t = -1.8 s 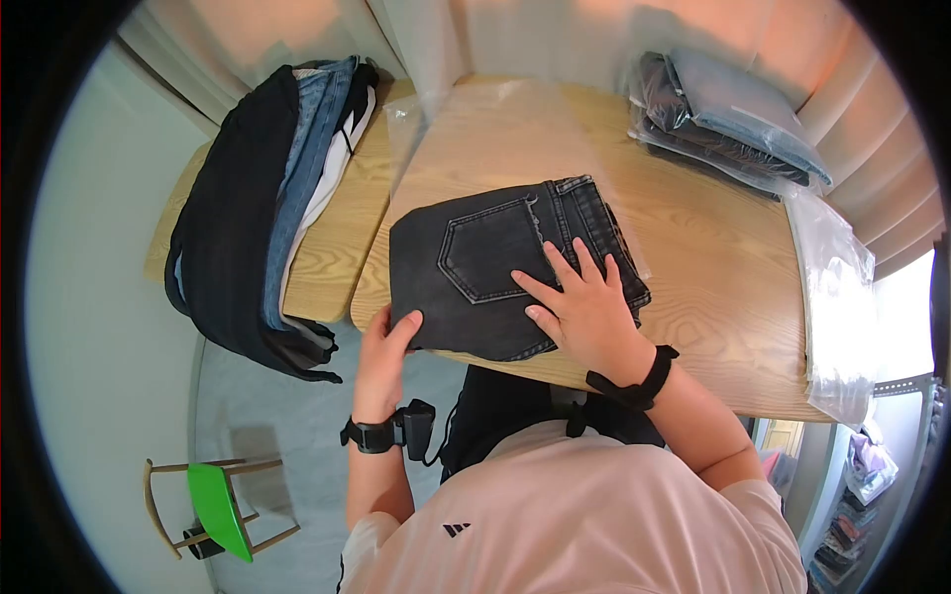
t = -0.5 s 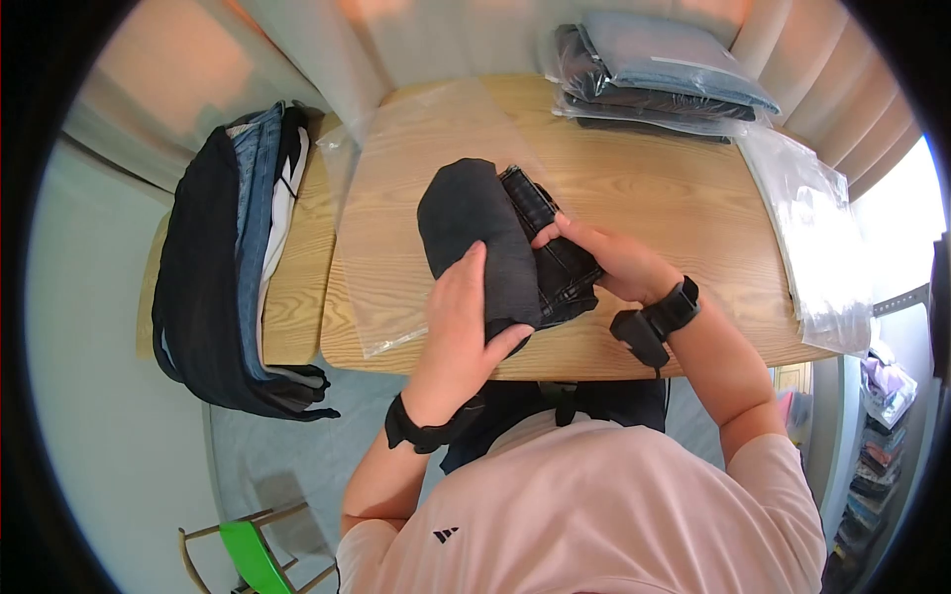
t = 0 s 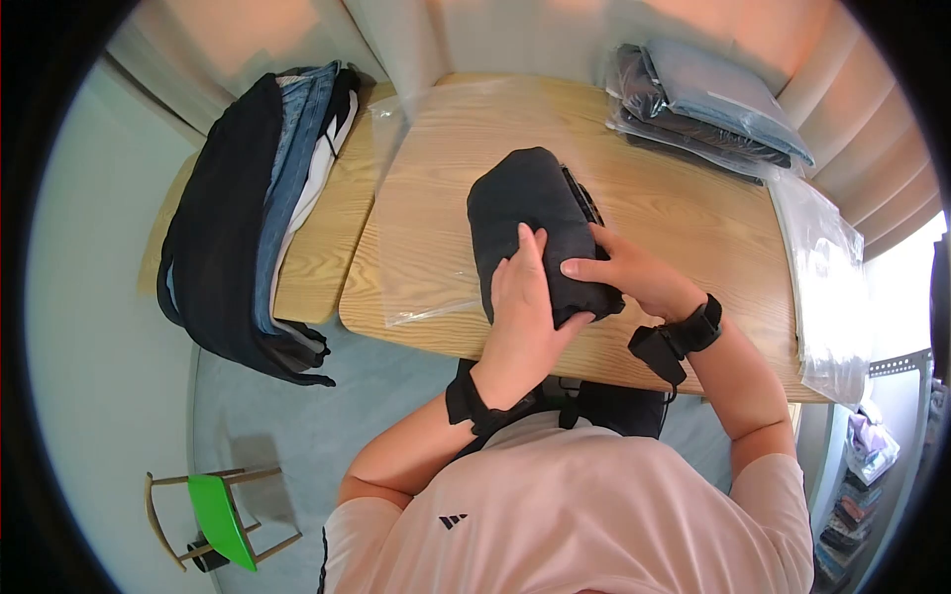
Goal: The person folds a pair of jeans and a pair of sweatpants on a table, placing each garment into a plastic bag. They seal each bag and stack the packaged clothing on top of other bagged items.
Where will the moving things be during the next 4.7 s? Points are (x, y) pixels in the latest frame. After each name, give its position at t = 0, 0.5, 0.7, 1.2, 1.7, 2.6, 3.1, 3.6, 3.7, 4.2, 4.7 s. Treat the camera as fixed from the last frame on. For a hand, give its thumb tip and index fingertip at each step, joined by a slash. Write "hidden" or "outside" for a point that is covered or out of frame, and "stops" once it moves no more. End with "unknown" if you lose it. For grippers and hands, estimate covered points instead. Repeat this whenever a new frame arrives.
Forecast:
dark gray jeans: (539, 235) (645, 236) (741, 239) (719, 272) (589, 309) (589, 251) (517, 186) (465, 218) (470, 223) (477, 227) (438, 177)
clear plastic zip bag: (453, 186) (453, 186) (482, 206) (495, 202) (479, 186) (491, 172) (521, 181) (479, 228) (483, 231) (487, 242) (465, 236)
left hand: (582, 316)/(524, 225) (439, 316)/(434, 292) (416, 328)/(412, 312) (427, 312)/(443, 299) (440, 298)/(478, 255) (543, 286)/(585, 214) (585, 368)/(649, 330) (486, 349)/(530, 297) (482, 361)/(535, 314) (454, 397)/(500, 358) (446, 405)/(485, 368)
right hand: (564, 259)/(565, 243) (694, 284)/(680, 250) (784, 318)/(777, 274) (754, 352)/(750, 303) (646, 382)/(649, 320) (622, 287)/(616, 247) (539, 239)/(562, 188) (530, 194)/(539, 189) (541, 203)/(545, 195) (483, 320)/(454, 263) (439, 226)/(398, 216)

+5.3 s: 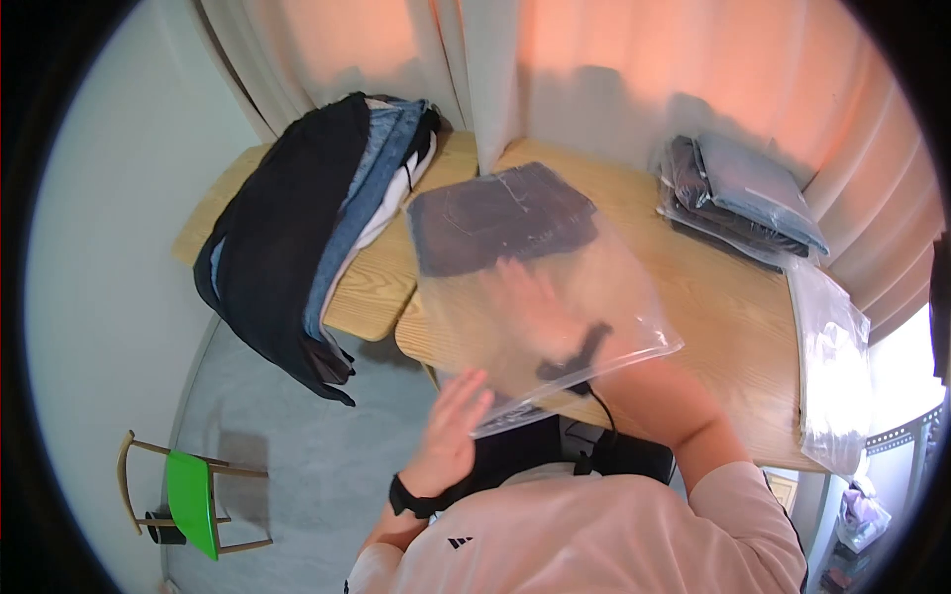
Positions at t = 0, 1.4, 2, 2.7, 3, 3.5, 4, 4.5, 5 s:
dark gray jeans: (499, 218) (569, 328) (606, 243) (588, 289) (588, 289) (588, 289) (582, 309) stops
clear plastic zip bag: (528, 282) (591, 228) (617, 297) (586, 380) (585, 332) (588, 309) stops
left hand: (455, 431)/(491, 391) (368, 12)/(355, 25) (441, 281)/(438, 323) (490, 407)/(522, 378) (483, 366)/(488, 357) (483, 305)/(482, 348) (468, 339)/(479, 351) (470, 328)/(478, 351) (499, 332)/(475, 287)
right hand: (506, 312)/(489, 277) (780, 59)/(767, 61) (782, 295)/(773, 317) (693, 378)/(674, 354) (690, 360)/(675, 357) (702, 316)/(694, 343) (706, 333)/(692, 339) (696, 336)/(689, 351) (602, 342)/(597, 311)

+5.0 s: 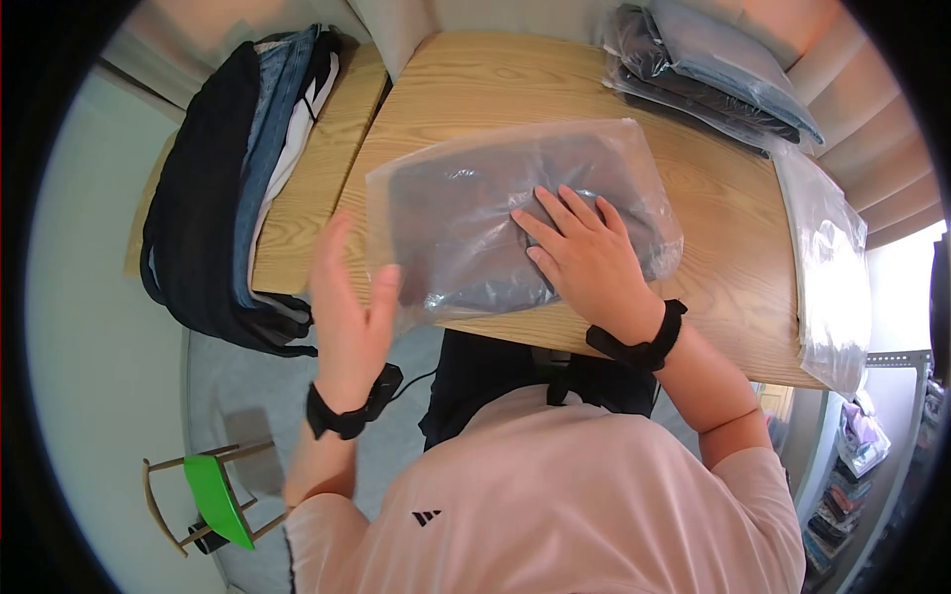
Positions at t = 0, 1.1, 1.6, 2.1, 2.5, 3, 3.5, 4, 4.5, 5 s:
dark gray jeans: (517, 218) (518, 235) (516, 222) (516, 222) (516, 222) (516, 222) (516, 222) (516, 222) (522, 225) (538, 233)
clear plastic zip bag: (520, 218) (521, 221) (528, 217) (547, 219) (560, 217) (552, 221) (527, 212) (538, 216) (520, 224) (533, 231)
left hand: (387, 270)/(348, 222) (487, 285)/(507, 229) (351, 232)/(352, 204) (628, 105)/(618, 114) (627, 136)/(614, 137) (591, 129)/(581, 131) (386, 163)/(385, 167) (384, 241)/(391, 206) (435, 318)/(448, 265) (376, 259)/(386, 226)
right hand: (538, 252)/(526, 214) (564, 254)/(547, 215) (701, 227)/(692, 216) (640, 122)/(644, 136) (629, 132)/(634, 138) (626, 135)/(628, 138) (625, 137)/(626, 139) (660, 132)/(651, 131) (629, 300)/(606, 238) (674, 247)/(694, 158)

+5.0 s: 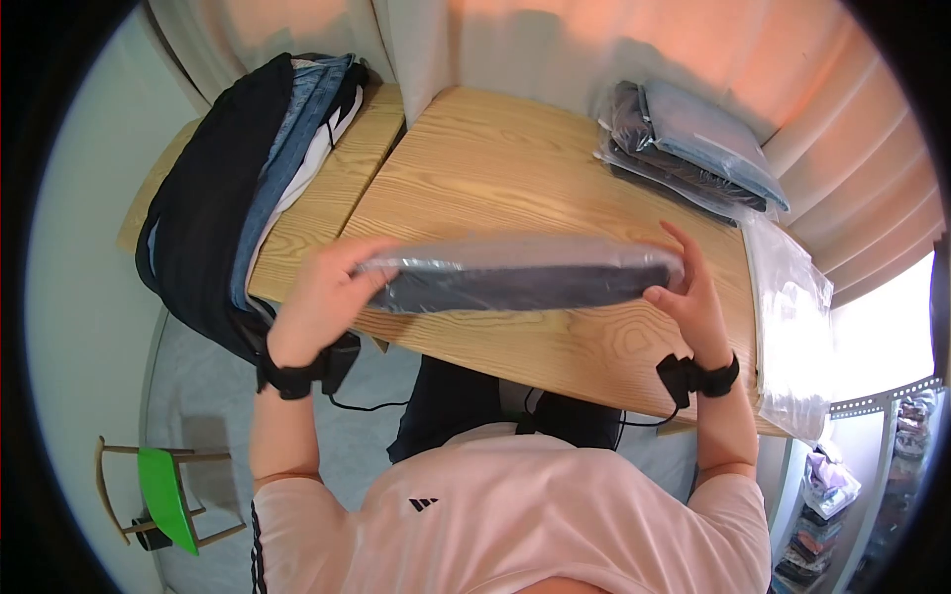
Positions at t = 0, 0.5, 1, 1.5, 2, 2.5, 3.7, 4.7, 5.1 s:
dark gray jeans: (520, 282) (503, 225) (528, 260) (531, 288) (536, 284) (663, 230) (714, 118) stops
clear plastic zip bag: (520, 273) (504, 225) (531, 256) (535, 288) (545, 285) (671, 227) (714, 118) stops
black sweatpants: (211, 200) (211, 200) (211, 200) (211, 200) (211, 200) (211, 200) (211, 200) (207, 181) (217, 192)
left hand: (388, 276)/(400, 250) (411, 272)/(400, 234) (431, 268)/(433, 266) (432, 318)/(431, 299) (457, 344)/(451, 311) (381, 297)/(415, 317) (400, 296)/(417, 320) (215, 246)/(207, 247) (221, 145)/(225, 157)
right hand: (636, 295)/(660, 223) (598, 254)/(596, 228) (641, 263)/(635, 272) (656, 346)/(636, 330) (590, 308)/(573, 297) (749, 244)/(732, 232) (700, 188)/(693, 188) (563, 218)/(555, 213) (561, 225)/(552, 222)

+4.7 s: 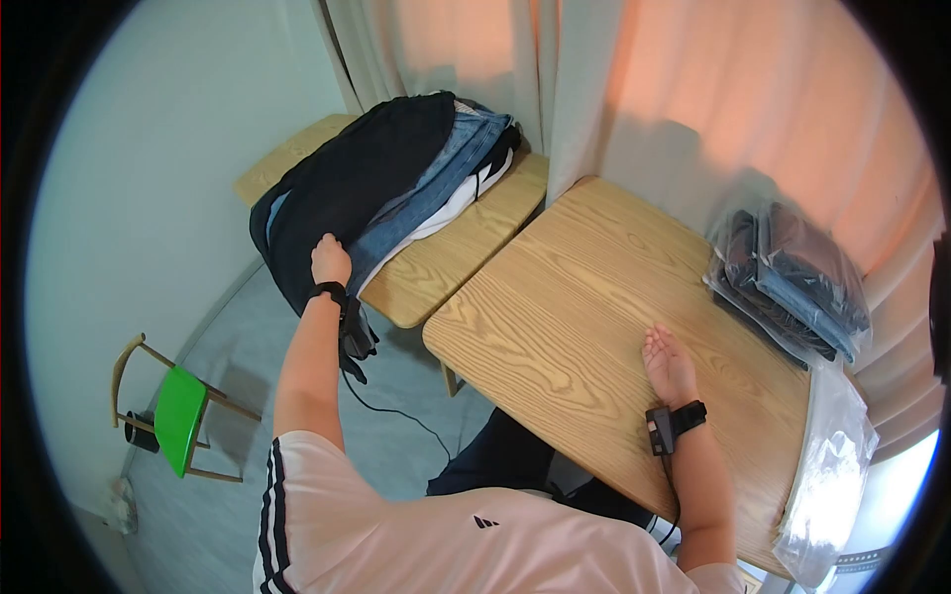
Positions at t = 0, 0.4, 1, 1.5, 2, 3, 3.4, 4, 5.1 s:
black sweatpants: (354, 181) (369, 199) (445, 301) (477, 321) (477, 315) (234, 342) (227, 347) (280, 347) (304, 345)
left hand: (343, 242)/(334, 240) (391, 162)/(389, 173) (583, 436)/(599, 441) (399, 207)/(375, 182) (406, 215)/(386, 214) (115, 321)/(123, 319) (127, 332)/(133, 329) (170, 301)/(178, 304) (243, 329)/(219, 279)
right hand: (664, 332)/(658, 326) (660, 338)/(653, 333) (565, 324)/(564, 336) (567, 336)/(556, 335) (565, 325)/(553, 330) (300, 187)/(298, 185) (297, 267)/(276, 241) (323, 211)/(320, 222) (286, 302)/(281, 286)

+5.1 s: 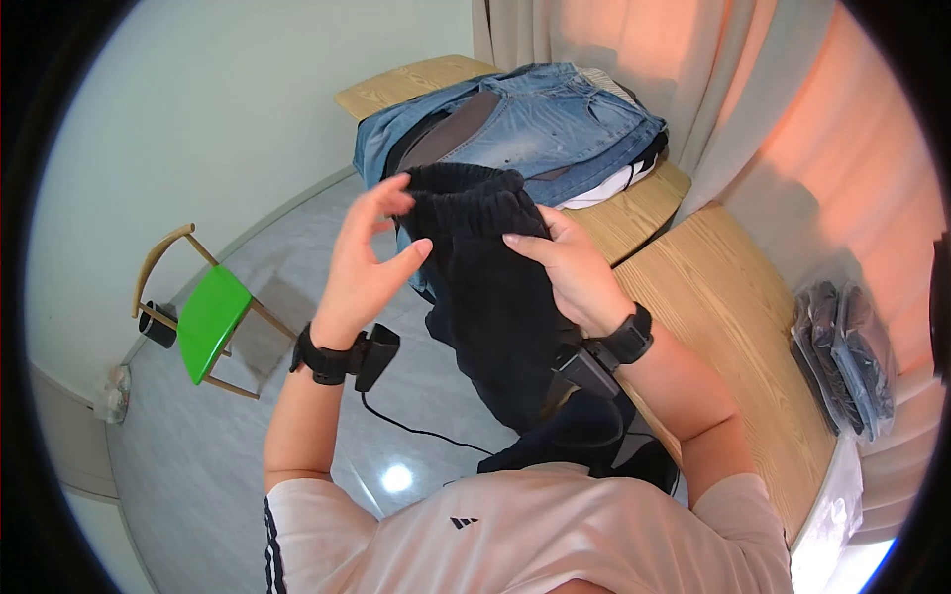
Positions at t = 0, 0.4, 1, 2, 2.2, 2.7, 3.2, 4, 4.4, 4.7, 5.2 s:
black sweatpants: (490, 290) (488, 324) (448, 197) (618, 287) (734, 318) (657, 359) (685, 384) (759, 420) (763, 413) (740, 398) (747, 406)
left hand: (422, 249)/(401, 178) (459, 296)/(455, 223) (354, 71)/(336, 16) (170, 41)/(177, 43) outside/(388, 9) (549, 168)/(532, 155) (527, 173)/(510, 163) (655, 194)/(633, 178) (707, 380)/(728, 352) (679, 459)/(706, 433) (684, 425)/(711, 425)
right hand: (507, 237)/(494, 215) (515, 288)/(501, 255) (523, 326)/(529, 292) (825, 382)/(809, 372) (870, 442)/(865, 438) (823, 431)/(825, 429) (795, 472)/(794, 488) (845, 538)/(841, 542) (775, 501)/(785, 484) (708, 464)/(722, 438) (711, 479)/(729, 451)

